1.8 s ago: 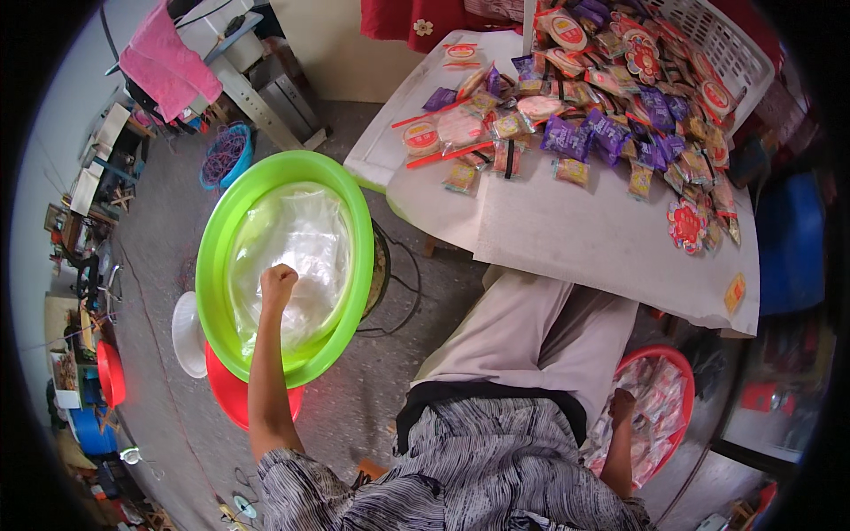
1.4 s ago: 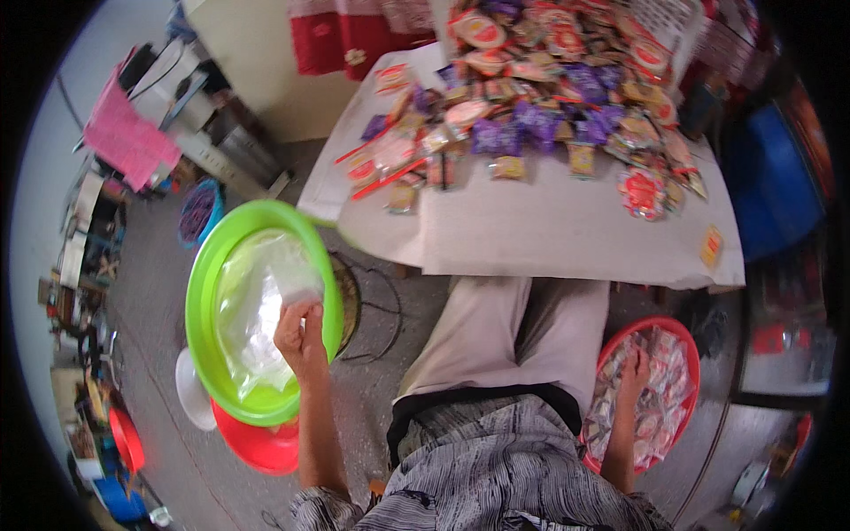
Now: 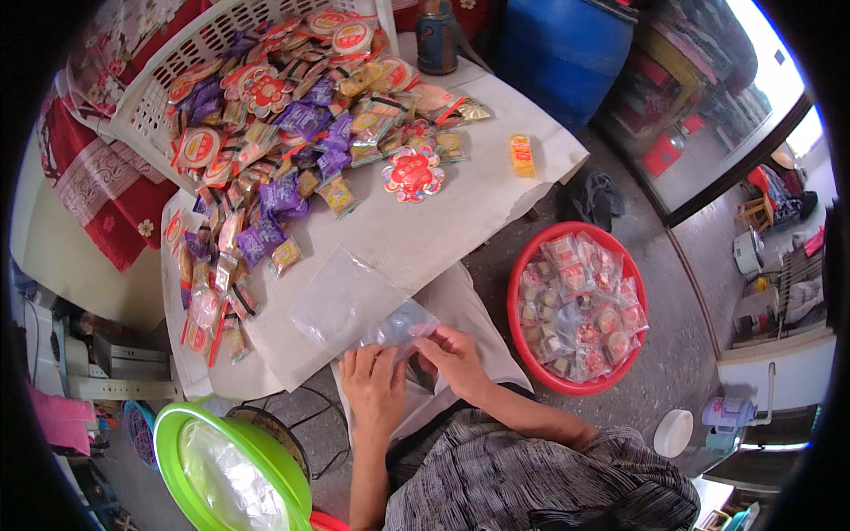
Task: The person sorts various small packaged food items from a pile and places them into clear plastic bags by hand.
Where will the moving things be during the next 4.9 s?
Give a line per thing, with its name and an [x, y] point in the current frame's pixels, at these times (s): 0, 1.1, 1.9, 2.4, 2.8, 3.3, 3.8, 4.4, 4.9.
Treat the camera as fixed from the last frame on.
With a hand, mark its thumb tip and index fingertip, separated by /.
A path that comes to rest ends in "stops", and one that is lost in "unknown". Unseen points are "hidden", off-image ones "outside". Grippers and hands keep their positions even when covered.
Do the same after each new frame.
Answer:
clear plastic bag: [359, 308] [352, 320] [327, 342] [315, 295] [317, 295] [320, 293] [327, 294] [310, 301] [327, 289]
left hand: [400, 364]/[393, 350] [385, 356]/[382, 352] [331, 383]/[329, 380] [326, 341]/[325, 327] [332, 334]/[330, 325] [338, 330]/[333, 319] [347, 327]/[340, 321] [364, 314]/[351, 310] [357, 321]/[346, 315]
right hand: [418, 343]/[410, 334] [398, 351]/[396, 333] [443, 311]/[442, 289] [519, 221]/[506, 224] [519, 218]/[513, 233] [531, 253]/[531, 259] [471, 213]/[473, 184] [492, 204]/[491, 193] [468, 187]/[465, 174]

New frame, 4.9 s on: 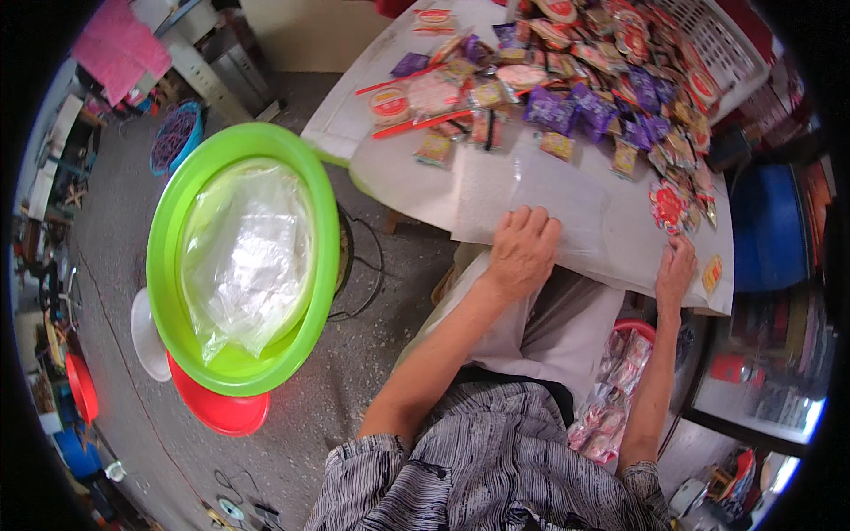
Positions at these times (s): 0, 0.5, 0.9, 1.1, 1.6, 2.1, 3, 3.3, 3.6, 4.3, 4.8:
clear plastic bag: [558, 202] [557, 203] [531, 142] [565, 228] [596, 211] [599, 210] [593, 215] [597, 218] [598, 218] [617, 249] [601, 232]
red flower-shaped snack pack: [667, 207] [667, 207] [667, 207] [667, 207] [667, 207] [667, 215] [622, 302] [607, 300] [607, 305] [614, 257] [604, 227]
left hand: [549, 246]/[552, 234] [527, 230]/[532, 223] [516, 226]/[523, 214] [535, 252]/[542, 245] [571, 262]/[580, 256] [588, 259]/[596, 250] [582, 272]/[595, 259] [589, 270]/[598, 259] [588, 270]/[600, 258] [592, 304]/[613, 294] [587, 295]/[605, 280]
right hand: [667, 248]/[672, 239] [644, 271]/[661, 249] [638, 270]/[657, 251] [638, 271]/[657, 252] [665, 237]/[673, 240] [665, 235]/[662, 241] [611, 329]/[612, 332] [598, 328]/[599, 333] [600, 332]/[598, 339] [614, 308]/[601, 292] [638, 295]/[598, 257]

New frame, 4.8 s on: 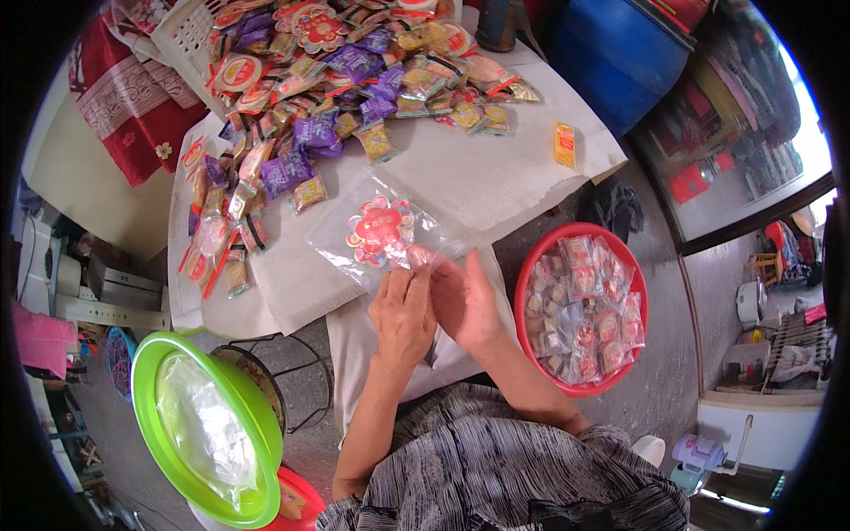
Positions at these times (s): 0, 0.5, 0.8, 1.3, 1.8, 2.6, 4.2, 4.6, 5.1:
clear plastic bag: [385, 234] [372, 243] [349, 233] [360, 244] [360, 246] [360, 246] [356, 235] [359, 247] [360, 246]
red flower-shaped snack pack: [381, 230] [352, 235] [333, 224] stops
red flower-shaped snack pack: [316, 28] [316, 28] [316, 28] [316, 28] [316, 28] [316, 28] [409, 125] [459, 277] [433, 297]
left hand: [425, 289]/[427, 266] [399, 274]/[383, 247] [380, 264]/[360, 232] [361, 270]/[354, 243] [221, 238]/[211, 230] [273, 216]/[250, 197] [339, 264]/[312, 233] [379, 322]/[378, 319] [382, 309]/[390, 316]
right hand: [476, 248]/[413, 248] [428, 244]/[386, 246] [400, 230]/[361, 236] [445, 275]/[437, 276] [488, 245]/[480, 270] [473, 222]/[471, 230] [440, 113]/[435, 117] [492, 277]/[485, 268] [464, 300]/[459, 285]

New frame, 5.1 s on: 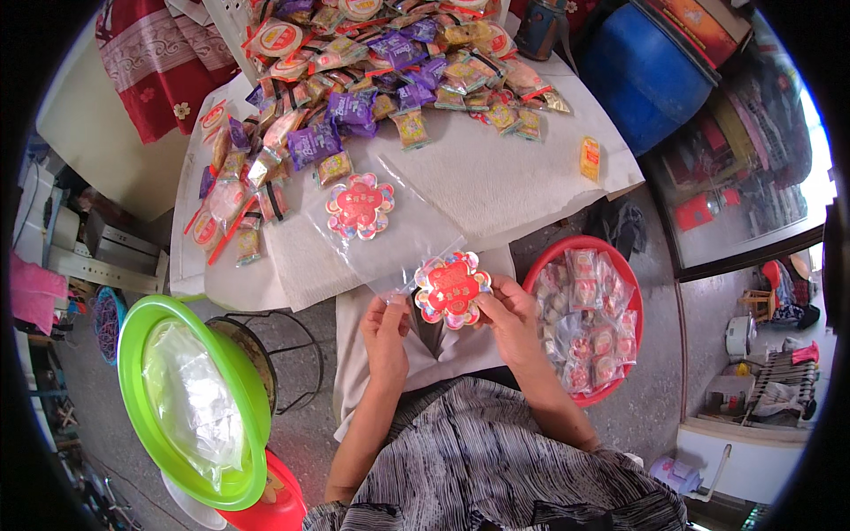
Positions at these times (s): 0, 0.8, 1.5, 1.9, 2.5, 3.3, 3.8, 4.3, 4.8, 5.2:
clear plastic bag: [384, 228] [383, 230] [457, 284] [563, 330] [596, 339] [579, 326] stops
red flower-shaped snack pack: [360, 206] [357, 210] [422, 272] [549, 313] hidden hidden hidden hidden hidden hidden
red flower-shaped snack pack: [452, 288] [402, 252] [473, 300] [566, 349] [588, 344] hidden hidden hidden hidden hidden
left hand: [396, 295]/[403, 303] [396, 292]/[410, 305] [419, 346]/[421, 345] [407, 332]/[412, 338] [405, 333]/[411, 338] [489, 333]/[595, 395] [717, 475]/[695, 508] outside/[579, 524] [231, 402]/[239, 412] [224, 385]/[213, 390]
right hand: [480, 294]/[475, 279] [448, 260]/[441, 257] [482, 302]/[467, 303] [571, 351]/[563, 347] [592, 350]/[585, 349] [530, 350]/[514, 363] [527, 357]/[520, 364] [540, 342]/[531, 345] [538, 324]/[533, 323] [535, 321]/[530, 320]

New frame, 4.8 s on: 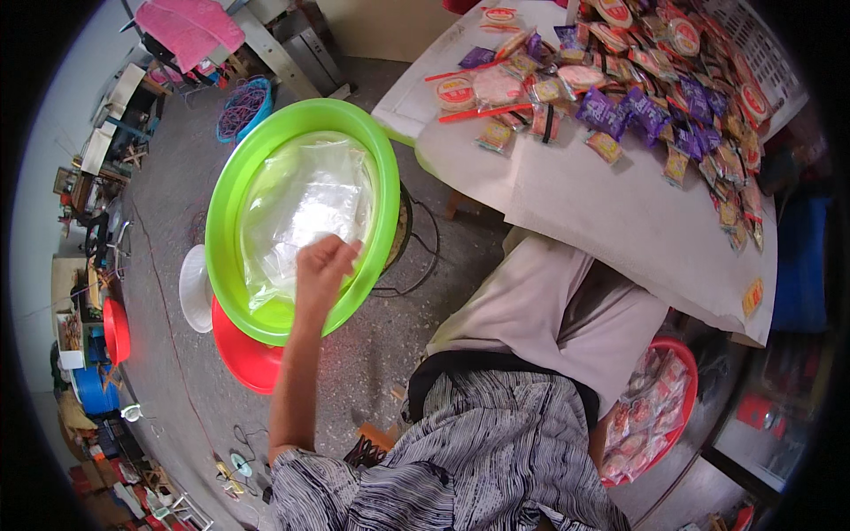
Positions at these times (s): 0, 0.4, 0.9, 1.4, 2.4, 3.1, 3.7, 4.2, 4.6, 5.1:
clear plastic bag: hidden hidden [300, 214] [543, 251] [606, 281] [660, 260] [656, 239] [667, 243] [648, 229] [651, 223]
left hand: [356, 248]/[355, 262] [333, 229]/[317, 225] [284, 218]/[285, 218] [530, 266]/[527, 265] [594, 330]/[594, 317] [604, 305]/[622, 299] [615, 285]/[636, 279] [626, 280]/[641, 274] [598, 264]/[620, 253] [614, 266]/[632, 248]
right hand: [610, 387]/[605, 382] [610, 382]/[606, 378] [627, 384]/[620, 382] [643, 346]/[630, 345] [606, 321]/[606, 327] [648, 317]/[655, 310] [642, 304]/[619, 300] [694, 309]/[687, 315] [718, 203]/[738, 195] [717, 183]/[728, 183]

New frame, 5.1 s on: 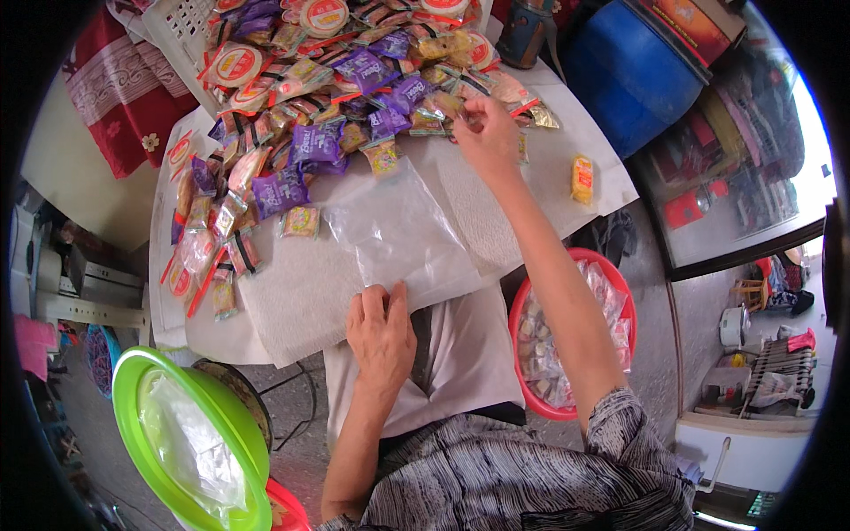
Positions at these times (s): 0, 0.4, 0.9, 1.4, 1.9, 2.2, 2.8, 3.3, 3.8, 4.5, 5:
clear plastic bag: [402, 239] [394, 237] [394, 245] [397, 247] [381, 237] [371, 238] [386, 243] [404, 227] [397, 250] [389, 254] [389, 254]
small yellow snack packet: [458, 117] [475, 258] [462, 292] [436, 256] [398, 241] [386, 233] [404, 250] stops
small yellow snack packet: [300, 222] [300, 222] [300, 222] [300, 222] [300, 222] [300, 222] [300, 222] [300, 219] [439, 220] [459, 316] [446, 292]
left hand: [399, 310]/[400, 282] [406, 303]/[407, 285] [416, 298]/[415, 288] [435, 308]/[434, 284] [408, 304]/[411, 282] [399, 317]/[401, 288] [396, 310]/[394, 270] [402, 308]/[396, 267] [400, 307]/[392, 273] [408, 313]/[406, 298] [426, 313]/[427, 307]
right hand: [453, 120]/[467, 108] [484, 276]/[494, 258] [481, 312]/[487, 297] [459, 294]/[463, 271] [432, 303]/[423, 269] [418, 299]/[411, 260] [430, 268]/[430, 260] [315, 227]/[315, 206] [452, 234]/[445, 217] [470, 333]/[477, 310] [447, 309]/[456, 284]

